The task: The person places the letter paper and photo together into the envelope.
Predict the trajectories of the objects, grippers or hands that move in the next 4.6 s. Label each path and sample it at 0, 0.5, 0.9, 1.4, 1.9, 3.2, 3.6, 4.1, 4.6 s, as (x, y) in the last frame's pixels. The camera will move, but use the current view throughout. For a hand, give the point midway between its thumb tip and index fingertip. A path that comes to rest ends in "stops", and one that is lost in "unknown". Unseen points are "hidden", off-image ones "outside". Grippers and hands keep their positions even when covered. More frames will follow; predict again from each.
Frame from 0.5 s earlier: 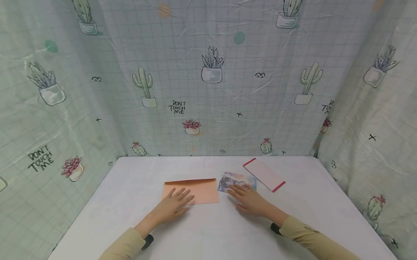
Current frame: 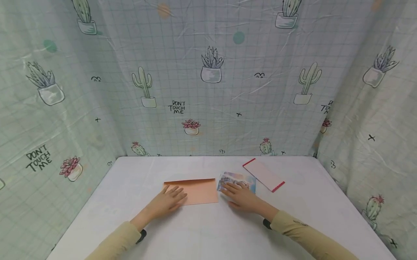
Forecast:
left hand: (182, 200) (181, 201) (180, 201) (180, 201) (180, 201) (180, 201) (180, 201) (178, 196) (176, 193)
right hand: (223, 197) (216, 196) (211, 194) (207, 194) (206, 192) (205, 185) stops

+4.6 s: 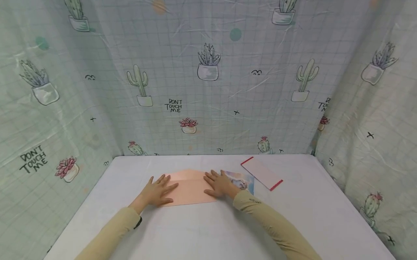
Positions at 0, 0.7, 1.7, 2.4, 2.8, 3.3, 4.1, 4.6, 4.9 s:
left hand: (173, 193) (172, 193) (175, 198) (176, 202) stops

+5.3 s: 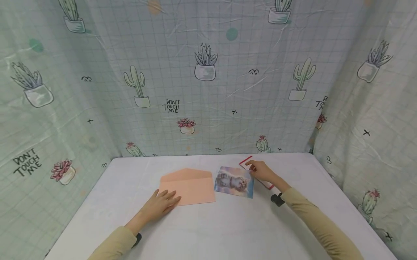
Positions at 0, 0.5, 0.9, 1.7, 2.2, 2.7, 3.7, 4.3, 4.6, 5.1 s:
pastel animal photo: (234, 182) (235, 182) (235, 179) (225, 169) (220, 170) (215, 170) (209, 164) (209, 164) (208, 165) (202, 168)
right hand: (247, 169) (248, 169) (249, 168) (240, 162) (231, 156) (228, 158) (222, 157) (224, 154) (222, 156) (215, 161)

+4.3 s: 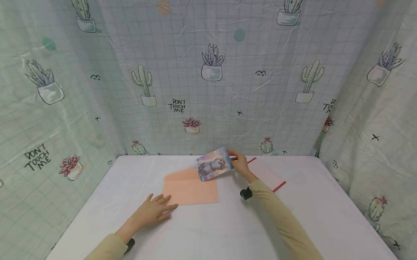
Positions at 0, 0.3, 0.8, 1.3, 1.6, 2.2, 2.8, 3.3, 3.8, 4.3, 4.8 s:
pastel animal photo: (213, 165) (212, 166) (206, 168) (199, 171) (195, 172) (192, 174) (192, 177) (192, 177) stops
right hand: (228, 155) (226, 156) (219, 161) (212, 165) (209, 167) (206, 170) (206, 176) (206, 174) (202, 169) (203, 174) (203, 176)

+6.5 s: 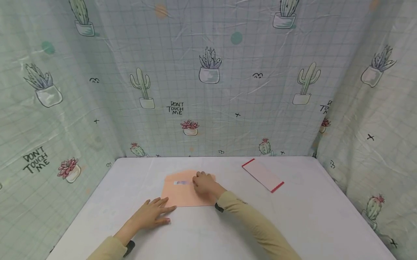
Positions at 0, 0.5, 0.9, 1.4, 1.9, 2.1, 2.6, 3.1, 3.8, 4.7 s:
right hand: (193, 184) (192, 185) (192, 185) (191, 187) (187, 190) (188, 191) (198, 188) (217, 189) (252, 181) (274, 181)

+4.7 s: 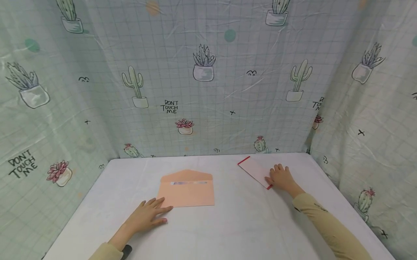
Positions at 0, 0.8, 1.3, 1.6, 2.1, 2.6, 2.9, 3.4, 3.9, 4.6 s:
red-edged letter paper: (259, 173) (258, 172) (257, 171) (257, 171) (252, 166) (246, 167) (240, 167) (232, 163) (225, 165) (218, 167)
right hand: (269, 177) (270, 177) (270, 177) (270, 175) (267, 165) (262, 163) (257, 163) (250, 164) (242, 162) (236, 163)

